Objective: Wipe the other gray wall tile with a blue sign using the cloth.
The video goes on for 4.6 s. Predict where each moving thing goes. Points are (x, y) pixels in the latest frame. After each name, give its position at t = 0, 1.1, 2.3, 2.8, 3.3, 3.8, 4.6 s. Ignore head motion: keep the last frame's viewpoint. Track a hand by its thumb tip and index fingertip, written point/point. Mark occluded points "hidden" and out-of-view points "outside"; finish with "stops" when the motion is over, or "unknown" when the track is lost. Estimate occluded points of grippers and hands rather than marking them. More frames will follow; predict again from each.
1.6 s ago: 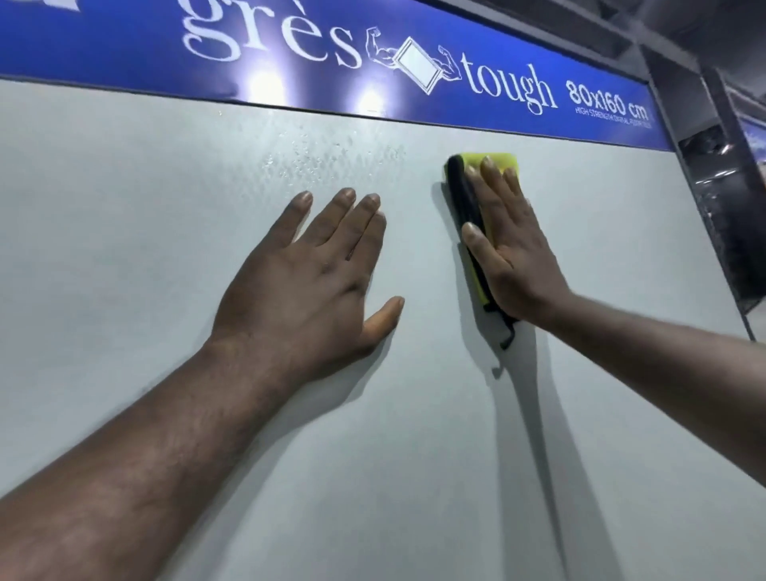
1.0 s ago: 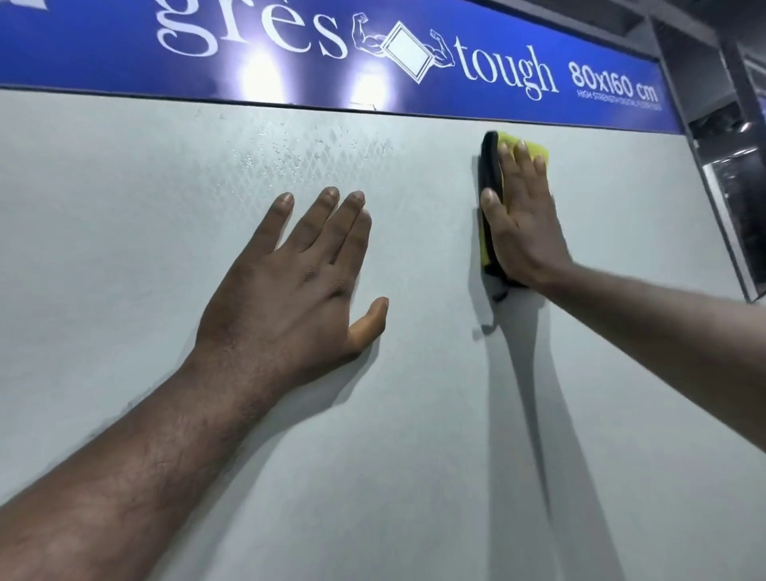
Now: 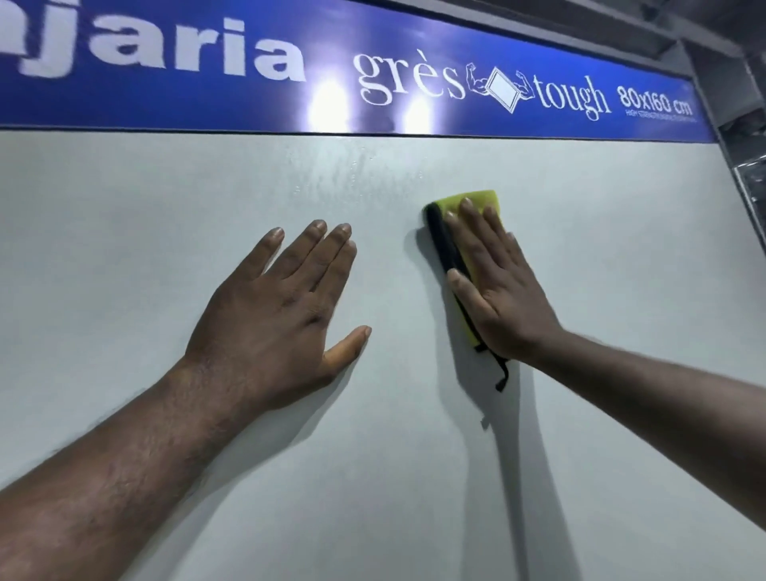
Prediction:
yellow cloth with black trim: (470, 266) (415, 309) (174, 304) (6, 314) outside outside (149, 437)
left hand: (348, 322)/(327, 239) (288, 355)/(272, 263) outside outside outside outside outside
right hand: (458, 258)/(461, 201) (397, 316)/(397, 252) (116, 280)/(165, 197) outside outside outside (102, 420)/(142, 326)

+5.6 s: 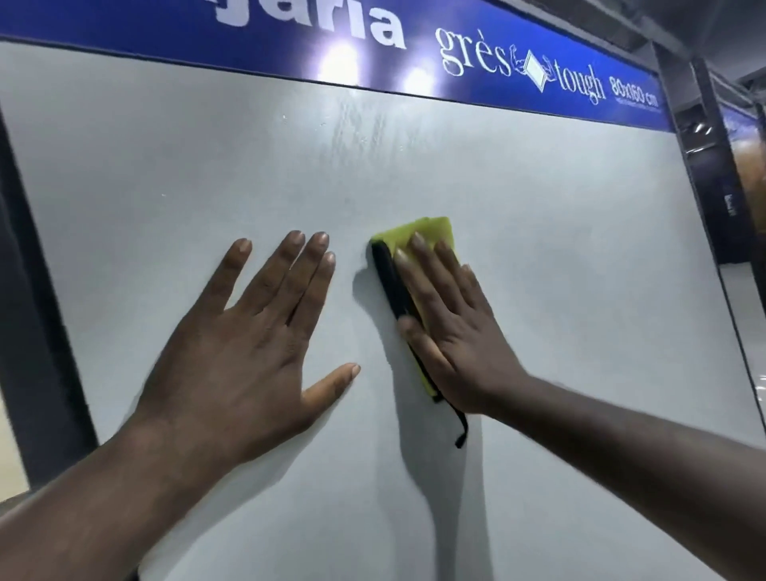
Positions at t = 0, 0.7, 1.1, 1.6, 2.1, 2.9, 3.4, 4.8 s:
yellow cloth with black trim: (425, 302) (477, 262) (489, 277) (534, 260) (583, 226) (602, 228) (614, 215) (647, 224)
left hand: (348, 362)/(318, 255) (405, 330)/(375, 239) (414, 330)/(382, 242) (455, 312)/(426, 230) (533, 272)/(503, 208) (533, 270)/(506, 209) (572, 251)/(555, 198) (616, 242)/(604, 198)
right hand: (416, 309)/(414, 248) (461, 270)/(458, 215) (472, 287)/(475, 232) (526, 253)/(529, 208) (565, 219)/(571, 182) (590, 218)/(597, 188) (599, 217)/(598, 186) (642, 220)/(643, 193)

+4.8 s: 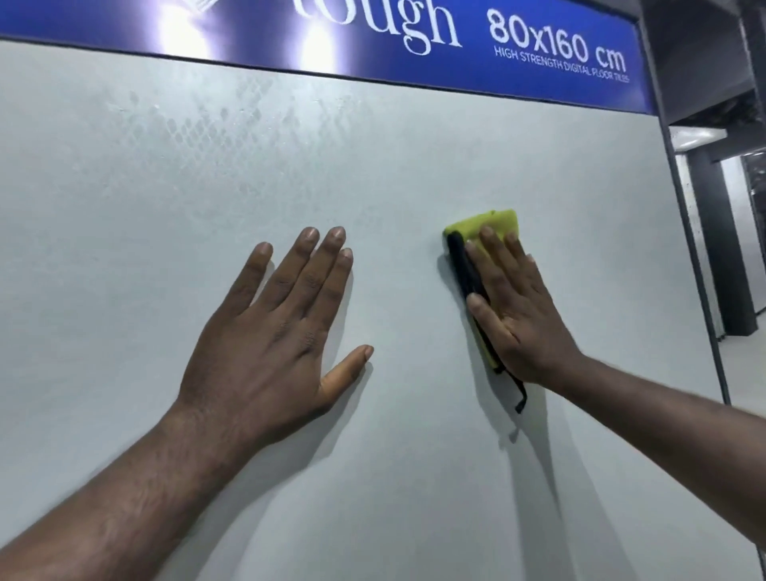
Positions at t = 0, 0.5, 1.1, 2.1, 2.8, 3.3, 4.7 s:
yellow cloth with black trim: (491, 287) (571, 240) (580, 281) (652, 220) (691, 220) (673, 253) (662, 291)
left hand: (361, 336)/(335, 243) (450, 300)/(429, 223) (481, 318)/(460, 242) (590, 259)/(575, 203) (606, 265)/(596, 214) (607, 265)/(597, 215) (614, 268)/(595, 220)
right hand: (483, 277)/(487, 226) (554, 228)/(567, 188) (571, 285)/(572, 238) (638, 223)/(643, 184) (670, 217)/(678, 186) (662, 261)/(659, 227) (649, 310)/(656, 273)

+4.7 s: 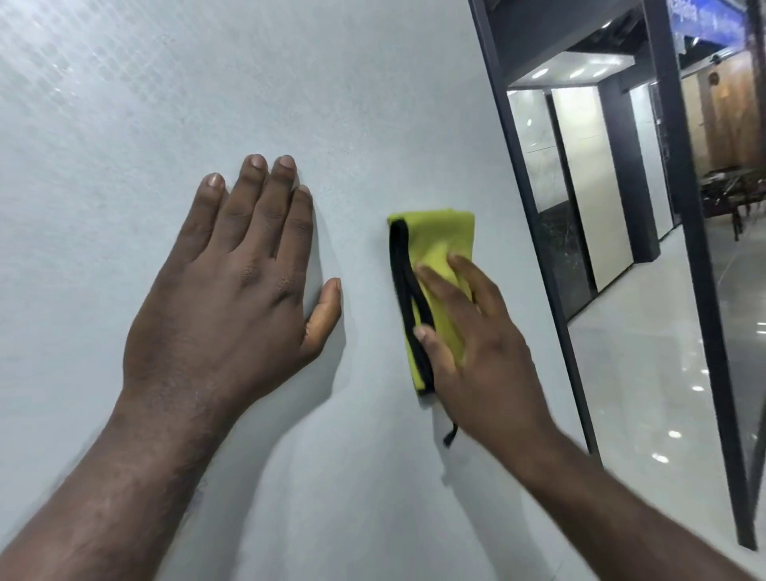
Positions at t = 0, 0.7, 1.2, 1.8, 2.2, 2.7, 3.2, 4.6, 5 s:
yellow cloth with black trim: (433, 297) (505, 251) (458, 272) (310, 197) (190, 230) (348, 324) (339, 438) outside outside
left hand: (325, 271)/(281, 177) (333, 285)/(283, 181) (310, 286)/(275, 190) (32, 355)/outside outside outside outside unknown
right hand: (419, 330)/(419, 266) (481, 280)/(496, 222) (444, 302)/(448, 207) (299, 216)/(290, 114) (164, 243)/(148, 131) (334, 351)/(367, 282) (307, 443)/(345, 368) outside outside

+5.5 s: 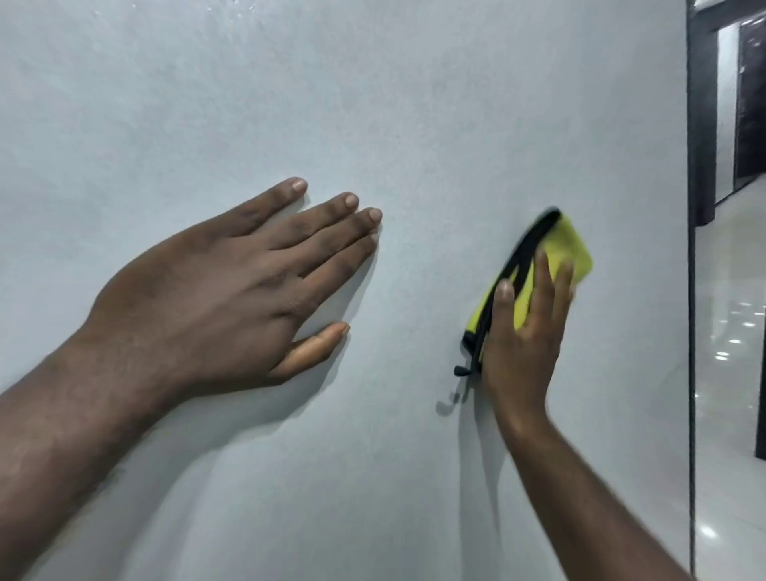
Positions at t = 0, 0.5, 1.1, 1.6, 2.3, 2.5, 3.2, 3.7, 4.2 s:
yellow cloth with black trim: (524, 291) (483, 348) (502, 275) (496, 258) (360, 192) (222, 223) (228, 264) (273, 275) (408, 363)
left hand: (342, 308)/(364, 211) (346, 307)/(363, 217) (347, 307)/(365, 218) (342, 300)/(346, 205) (64, 290)/(30, 131) outside outside outside (24, 368)/outside
right hand: (490, 296)/(529, 260) (437, 370)/(465, 299) (457, 324)/(493, 215) (453, 322)/(481, 215) (338, 219)/(364, 112) (202, 254)/(212, 119) (191, 254)/(187, 128) (256, 285)/(254, 179) (374, 378)/(420, 317)

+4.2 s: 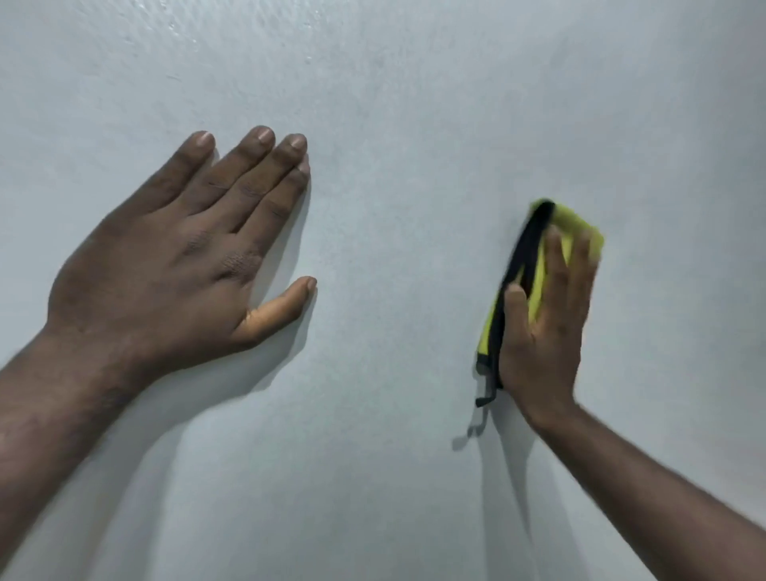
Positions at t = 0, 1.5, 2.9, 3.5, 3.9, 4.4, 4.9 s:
yellow cloth with black trim: (536, 291) (225, 307) (344, 476) (266, 503) (295, 522) (262, 527) (154, 461)
left hand: (303, 269)/(284, 148) outside (82, 501)/(11, 388) (82, 499)/(10, 391) (81, 497)/(11, 393) (84, 494)/(20, 394) outside
right hand: (506, 305)/(547, 253) (172, 278)/(213, 182) (300, 509)/(340, 427) (243, 576)/(255, 490) outside/(294, 499) outside/(245, 505) (94, 479)/(163, 396)

